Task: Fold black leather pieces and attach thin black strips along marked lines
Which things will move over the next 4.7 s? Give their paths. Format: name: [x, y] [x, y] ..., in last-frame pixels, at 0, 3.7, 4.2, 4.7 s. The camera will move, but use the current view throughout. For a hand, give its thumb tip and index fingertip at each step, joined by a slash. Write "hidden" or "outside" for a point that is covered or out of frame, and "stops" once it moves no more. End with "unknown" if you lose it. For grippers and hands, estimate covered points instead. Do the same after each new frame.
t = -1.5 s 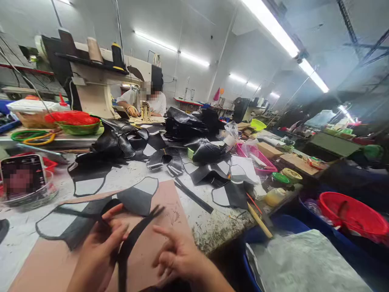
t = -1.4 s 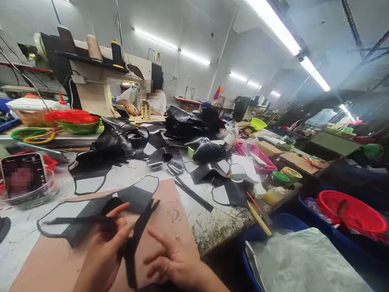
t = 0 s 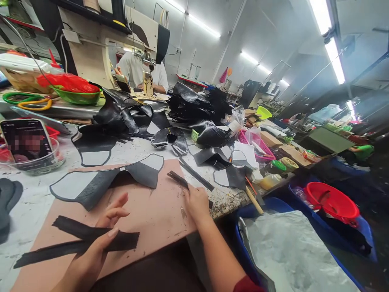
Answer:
black leather boot upper: [115, 176] [124, 212] [123, 209] [122, 207]
black zipper strip: [82, 242] [121, 256] [123, 256] [132, 249]
black forked zipper strip: [184, 184] [190, 193] stops
left hand: [119, 219]/[125, 216] [82, 291]/[90, 290] [85, 291]/outside [92, 288]/[93, 291]
right hand: [188, 191]/[189, 183] [111, 246]/[119, 243] unknown

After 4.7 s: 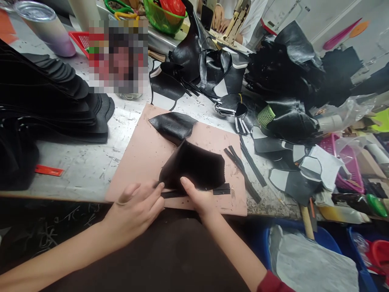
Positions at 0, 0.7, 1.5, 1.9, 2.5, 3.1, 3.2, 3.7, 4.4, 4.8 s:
black zipper strip: [188, 192] [187, 191] [188, 191] [187, 191] [188, 190] [193, 190] [193, 190] [198, 189] [173, 174] [174, 175]
left hand: [155, 202]/[155, 205] [169, 205]/[172, 188] [178, 206]/[179, 187] [180, 204]/[182, 190] [178, 202]/[183, 189] [181, 200]/[190, 188] [180, 201]/[191, 188] [188, 203]/[198, 187] [195, 178]/[190, 173] [196, 176]/[193, 169]
right hand: [180, 178]/[181, 174] [193, 186]/[193, 180] [194, 188]/[193, 186] [197, 188]/[198, 182] [198, 181]/[199, 174] [208, 178]/[211, 182] [208, 178]/[210, 180] [208, 180]/[210, 180] [205, 187]/[198, 174] [207, 187]/[201, 177]

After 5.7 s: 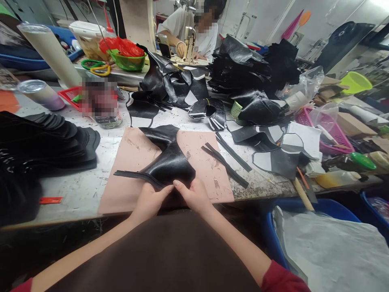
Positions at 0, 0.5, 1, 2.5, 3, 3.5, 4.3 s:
black zipper strip: [152, 182] [149, 178] [148, 176] [148, 178] [166, 185] [177, 186] [186, 191]
right hand: [176, 181]/[174, 180] [178, 182]/[179, 186] [178, 183]/[179, 188] [179, 187]/[182, 174] [231, 169]/[229, 166] [273, 177]/[272, 174] [220, 177]/[214, 179]

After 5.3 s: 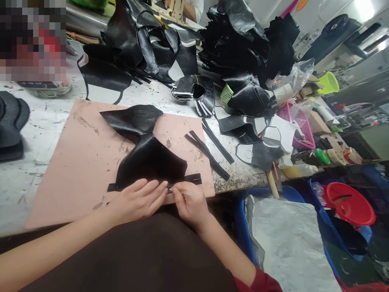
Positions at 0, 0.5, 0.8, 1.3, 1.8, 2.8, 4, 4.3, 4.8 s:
black leather boot upper: [146, 148] [146, 148] [146, 149] [154, 150] [153, 149] [141, 175] [148, 200] [150, 201] [151, 202]
black zipper strip: [159, 185] [159, 185] [159, 185] [170, 195] [167, 193] [113, 206] [116, 213] stops
thin black strip: hidden hidden hidden hidden hidden outside [106, 167] [120, 173] [119, 177]
thin silver marking pen: [185, 193] [186, 194] [186, 193] [247, 165] hidden hidden hidden hidden hidden
left hand: [157, 191]/[165, 192] [155, 194]/[166, 194] [155, 196]/[168, 195] [153, 202]/[169, 185] [134, 177]/[133, 154] unknown
right hand: [177, 189]/[171, 192] [177, 190]/[171, 193] [177, 189]/[172, 193] [241, 164]/[239, 164] [144, 203]/[141, 200] [61, 117]/[2, 94] [111, 188]/[119, 187] [124, 186]/[134, 186] [128, 188]/[136, 187]

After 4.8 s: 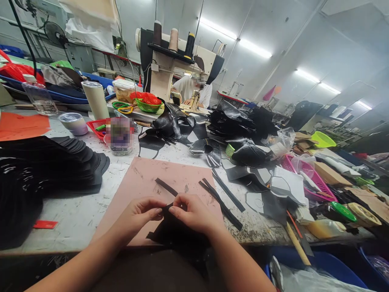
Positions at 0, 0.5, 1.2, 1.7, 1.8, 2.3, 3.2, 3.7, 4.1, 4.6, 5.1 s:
black leather boot upper: [177, 234] [177, 232] [182, 233] [183, 233] [184, 233] [185, 238] [186, 232] [188, 230] [187, 232] [188, 229] [191, 228]
black zipper strip: [155, 238] [156, 237] [158, 236] [159, 237] [160, 237] [160, 237] [162, 237] [164, 237] [163, 237] [164, 236] [167, 236]
thin black strip: [168, 203] [169, 204] [171, 202] [174, 204] [175, 205] [174, 207] [181, 207] [184, 203] [184, 205] [185, 202] [189, 198]
left hand: [163, 211]/[165, 206] [167, 214]/[166, 211] [161, 205]/[164, 201] [168, 212]/[165, 217] [168, 213]/[166, 218] [165, 218]/[165, 220] [178, 211]/[175, 215] [181, 211]/[175, 214] [179, 216]/[183, 212] [183, 210]/[181, 209] [189, 203]/[178, 204]
right hand: [171, 211]/[175, 212] [170, 212]/[173, 213] [177, 213]/[179, 215] [178, 212]/[184, 216] [179, 211]/[184, 215] [177, 214]/[180, 219] [188, 208]/[189, 213] [193, 207]/[197, 215] [191, 207]/[195, 215] [188, 205]/[193, 212] [197, 202]/[202, 208]

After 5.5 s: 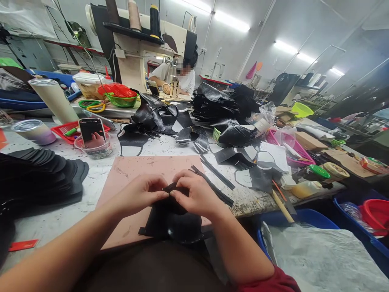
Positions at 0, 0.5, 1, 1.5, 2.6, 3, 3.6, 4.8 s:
black leather boot upper: [174, 219] [173, 221] [173, 218] [173, 219] [172, 218] [171, 218] [172, 218] [151, 137]
black zipper strip: [149, 234] [149, 233] [148, 233] [149, 233] [149, 233] [150, 233] [149, 233] [152, 178]
thin black strip: [170, 188] [168, 183] [168, 187] [172, 184] [166, 190] [166, 187] [165, 187] [142, 85]
right hand: [173, 193]/[178, 196] [172, 197]/[175, 200] [175, 190]/[178, 195] [176, 193]/[181, 196] [174, 189]/[176, 191] [174, 192]/[174, 191] [172, 189]/[172, 190] [162, 89]/[165, 95]

